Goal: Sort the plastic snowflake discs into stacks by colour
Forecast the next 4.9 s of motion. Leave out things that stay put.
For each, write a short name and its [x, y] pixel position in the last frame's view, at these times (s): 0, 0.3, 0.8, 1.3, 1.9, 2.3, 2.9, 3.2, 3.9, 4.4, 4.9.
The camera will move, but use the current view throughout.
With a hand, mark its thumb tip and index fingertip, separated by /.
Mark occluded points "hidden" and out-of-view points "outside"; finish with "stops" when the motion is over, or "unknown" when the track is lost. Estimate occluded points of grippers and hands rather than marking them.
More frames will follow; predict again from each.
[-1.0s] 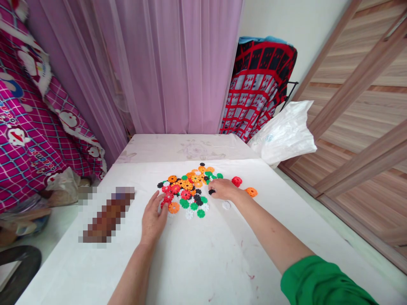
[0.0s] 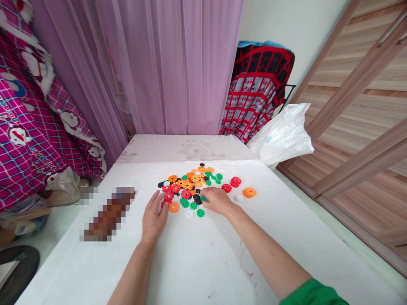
green snowflake disc: [203, 198] [213, 193] [212, 215] [205, 221] stops
green snowflake disc: hidden hidden hidden hidden hidden hidden hidden hidden hidden [200, 197] [205, 189]
right hand: [206, 201]/[202, 198] [215, 197]/[211, 194] [215, 218]/[210, 217] [210, 218]/[205, 218] [200, 183]/[205, 180] [199, 187]/[193, 183] [203, 208]/[199, 209] [196, 208]/[192, 205] [208, 210]/[204, 211] [202, 200]/[199, 197] [206, 189]/[204, 188]

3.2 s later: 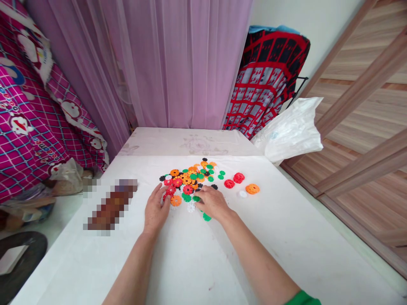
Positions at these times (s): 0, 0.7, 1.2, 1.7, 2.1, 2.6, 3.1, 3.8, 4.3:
green snowflake disc: hidden hidden [202, 192] [207, 184] [209, 213] [207, 216] [207, 219] hidden hidden
green snowflake disc: [202, 207] [202, 207] [202, 207] [202, 207] [202, 207] [202, 207] [203, 207] [209, 214] [207, 216]
right hand: [198, 202]/[194, 199] [210, 205]/[206, 206] [204, 195]/[201, 191] [209, 184]/[206, 183] [211, 213]/[210, 215] [208, 220]/[207, 214] [206, 210]/[204, 206] [214, 219]/[209, 216] [211, 220]/[207, 218]

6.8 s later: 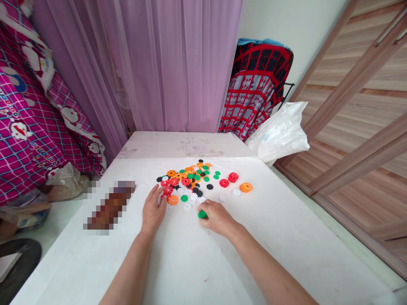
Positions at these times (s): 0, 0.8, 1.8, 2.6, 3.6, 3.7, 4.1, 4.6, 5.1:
stack of green snowflake discs: [202, 214] [209, 195] hidden hidden [208, 196] stops
black snowflake disc: [200, 194] [200, 194] [200, 194] [198, 186] [209, 186] stops
black snowflake disc: [196, 191] [196, 191] [196, 191] [196, 191] [196, 191] [196, 191] [195, 186] [195, 185] [212, 180]
right hand: [204, 220]/[199, 218] [209, 198]/[206, 196] [198, 197]/[197, 193] [200, 190]/[200, 185] [211, 190]/[209, 188] [211, 190]/[208, 186] [198, 189]/[197, 187] [196, 191]/[195, 189] [215, 184]/[210, 181]

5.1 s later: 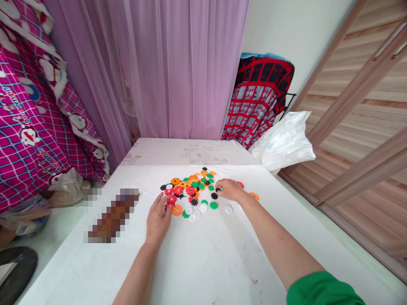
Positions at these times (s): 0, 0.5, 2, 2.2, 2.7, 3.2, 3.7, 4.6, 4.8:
black snowflake disc: [218, 189] [215, 195] [214, 196] hidden hidden hidden hidden hidden hidden
black snowflake disc: hidden hidden [216, 188] [216, 193] stops
left hand: [169, 204]/[170, 196] [168, 204]/[169, 196] [168, 205]/[169, 196] [168, 205]/[170, 197] [168, 204]/[170, 197] [168, 205]/[169, 197] [170, 207]/[173, 198] [186, 231]/[187, 216] [182, 228]/[186, 220]
right hand: [220, 192]/[215, 189] [216, 197]/[212, 193] [214, 193]/[212, 186] [218, 195]/[215, 189] [217, 200]/[211, 191] [216, 197]/[210, 192] [184, 210]/[176, 208] [213, 237]/[203, 240] [212, 236]/[203, 239]

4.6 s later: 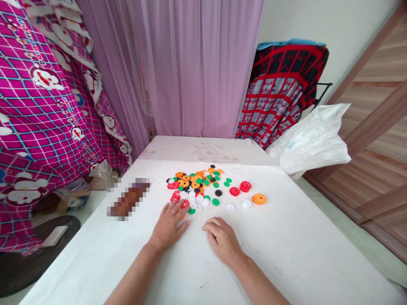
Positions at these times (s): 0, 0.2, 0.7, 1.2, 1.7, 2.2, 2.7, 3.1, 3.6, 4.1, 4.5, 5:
white snowflake disc: hidden hidden hidden hidden [204, 206] [204, 208] [206, 214] [231, 207] stops
white snowflake disc: hidden hidden hidden hidden hidden hidden [205, 203] [205, 203] [205, 203] [205, 203] [205, 207] [206, 211]
left hand: [187, 222]/[189, 208] [183, 218]/[188, 212] [185, 220]/[190, 210] [191, 224]/[194, 208] [179, 207]/[179, 195] [177, 208]/[178, 197] [172, 206]/[174, 197] stops
right hand: [211, 231]/[202, 232] [211, 231]/[202, 231] [209, 223]/[203, 213] [202, 209]/[196, 202] [212, 215]/[206, 209] [207, 214]/[206, 207] [210, 220]/[210, 214] [231, 211]/[233, 210] [231, 212]/[232, 208] [229, 210]/[230, 205] [204, 206]/[202, 207] [210, 216]/[210, 209]

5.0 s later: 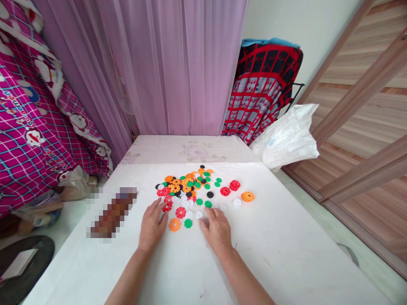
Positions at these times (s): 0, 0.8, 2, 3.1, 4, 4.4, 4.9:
white snowflake disc: [199, 215] [198, 215] [222, 207] [223, 207] hidden hidden hidden
white snowflake disc: hidden hidden [190, 214] [191, 211] [223, 207] stops
right hand: [203, 219]/[203, 212] [201, 219]/[201, 214] [224, 209]/[225, 208] [195, 213]/[191, 211] [228, 205]/[226, 206] [222, 210]/[222, 203] [222, 209]/[222, 204]

